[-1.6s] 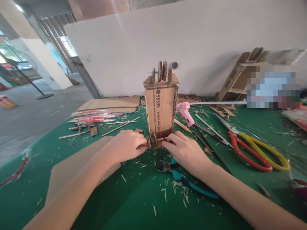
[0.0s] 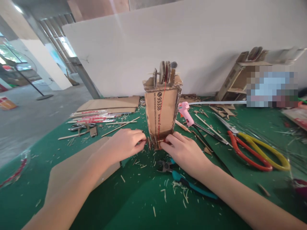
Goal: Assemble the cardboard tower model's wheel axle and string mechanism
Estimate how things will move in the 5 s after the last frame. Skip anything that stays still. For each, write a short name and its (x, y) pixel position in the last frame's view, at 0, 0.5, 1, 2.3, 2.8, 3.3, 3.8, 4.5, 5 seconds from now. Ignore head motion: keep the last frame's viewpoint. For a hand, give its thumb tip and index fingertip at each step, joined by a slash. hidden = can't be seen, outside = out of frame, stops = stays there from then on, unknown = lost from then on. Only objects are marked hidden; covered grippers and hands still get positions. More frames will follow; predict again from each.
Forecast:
right hand: (170, 146)/(166, 148) (171, 145)/(166, 147) (172, 145)/(165, 146) (169, 142)/(164, 139) (169, 144)/(163, 139) (169, 142)/(164, 137) (166, 139)/(165, 139) (165, 140)/(166, 142) (168, 139)/(169, 145)

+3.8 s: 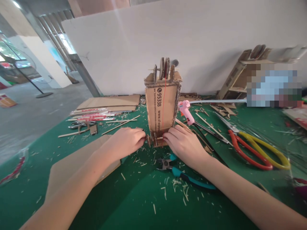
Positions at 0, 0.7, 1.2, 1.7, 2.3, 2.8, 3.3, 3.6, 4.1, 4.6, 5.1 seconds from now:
left hand: (143, 138)/(140, 142) (143, 138)/(141, 142) (143, 138)/(141, 142) (144, 139)/(141, 143) (145, 140)/(140, 146) (145, 142)/(141, 147) (145, 143)/(142, 149) (146, 144)/(143, 151) (146, 144)/(142, 151) (145, 144)/(144, 149) (144, 141)/(139, 144)
right hand: (166, 138)/(165, 138) (166, 138)/(167, 140) (169, 137)/(169, 143) (169, 138)/(168, 141) (169, 138)/(167, 139) (170, 136)/(170, 143) (169, 137)/(169, 142) (169, 138)/(169, 142) (176, 134)/(177, 138) (183, 117)/(190, 114) (184, 112)/(186, 113)

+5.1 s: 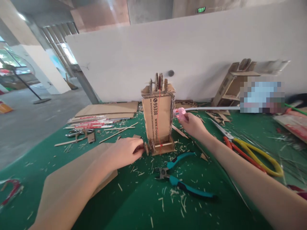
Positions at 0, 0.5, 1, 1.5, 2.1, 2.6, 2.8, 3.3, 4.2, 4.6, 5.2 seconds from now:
pink hot glue gun: (181, 114) (198, 137) (188, 153) (187, 154) stops
right hand: (181, 119)/(182, 120) (190, 142)/(190, 138) (184, 156)/(189, 163) (184, 158)/(188, 163) (184, 159)/(189, 163) (184, 159)/(191, 164) (184, 159)/(191, 164) stops

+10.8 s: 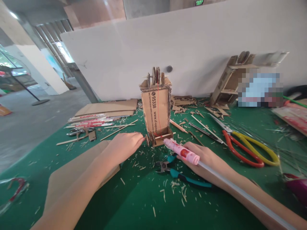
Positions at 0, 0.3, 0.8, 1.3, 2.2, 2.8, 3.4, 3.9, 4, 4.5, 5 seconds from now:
stick axle with cardboard wheel: (149, 140) (149, 140) (148, 140) (149, 141) (149, 141) (150, 139) (154, 135) (154, 135) (154, 135) (157, 136) (159, 136)
thin red string: (158, 112) (158, 112) (158, 112) (158, 112) (158, 112) (164, 113) (155, 116) (154, 123) (154, 126) stops
pink hot glue gun: (183, 151) (183, 152) (186, 148) (187, 134) (188, 115) (191, 113) stops
left hand: (143, 139)/(139, 144) (143, 138)/(139, 144) (143, 139)/(140, 143) (144, 143)/(141, 147) (144, 142)/(141, 147) (145, 143)/(141, 146) (147, 140)/(146, 132) (155, 132)/(156, 136) (153, 133)/(155, 134) (152, 137)/(156, 137) (153, 139)/(158, 138)

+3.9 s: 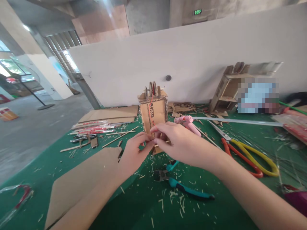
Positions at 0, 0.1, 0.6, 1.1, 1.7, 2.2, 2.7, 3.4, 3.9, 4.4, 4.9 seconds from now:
thin red string: (152, 134) (152, 136) (152, 136) (152, 137) (153, 137) (154, 139) (155, 133) (156, 128) stops
left hand: (153, 141)/(155, 145) (152, 142)/(154, 143) (151, 146)/(155, 145) (152, 148)/(156, 147) (153, 149)/(158, 149) (156, 155)/(162, 154) (150, 154)/(154, 146) (142, 152)/(142, 154) (141, 152)/(142, 153) (142, 152)/(140, 155) (143, 153)/(142, 155)
right hand: (159, 138)/(155, 140) (167, 135)/(164, 136) (167, 146)/(159, 146) (166, 145)/(161, 146) (168, 139)/(165, 142) (164, 145)/(159, 145) (164, 147)/(163, 150) (166, 152)/(163, 153) (166, 153)/(161, 153) stops

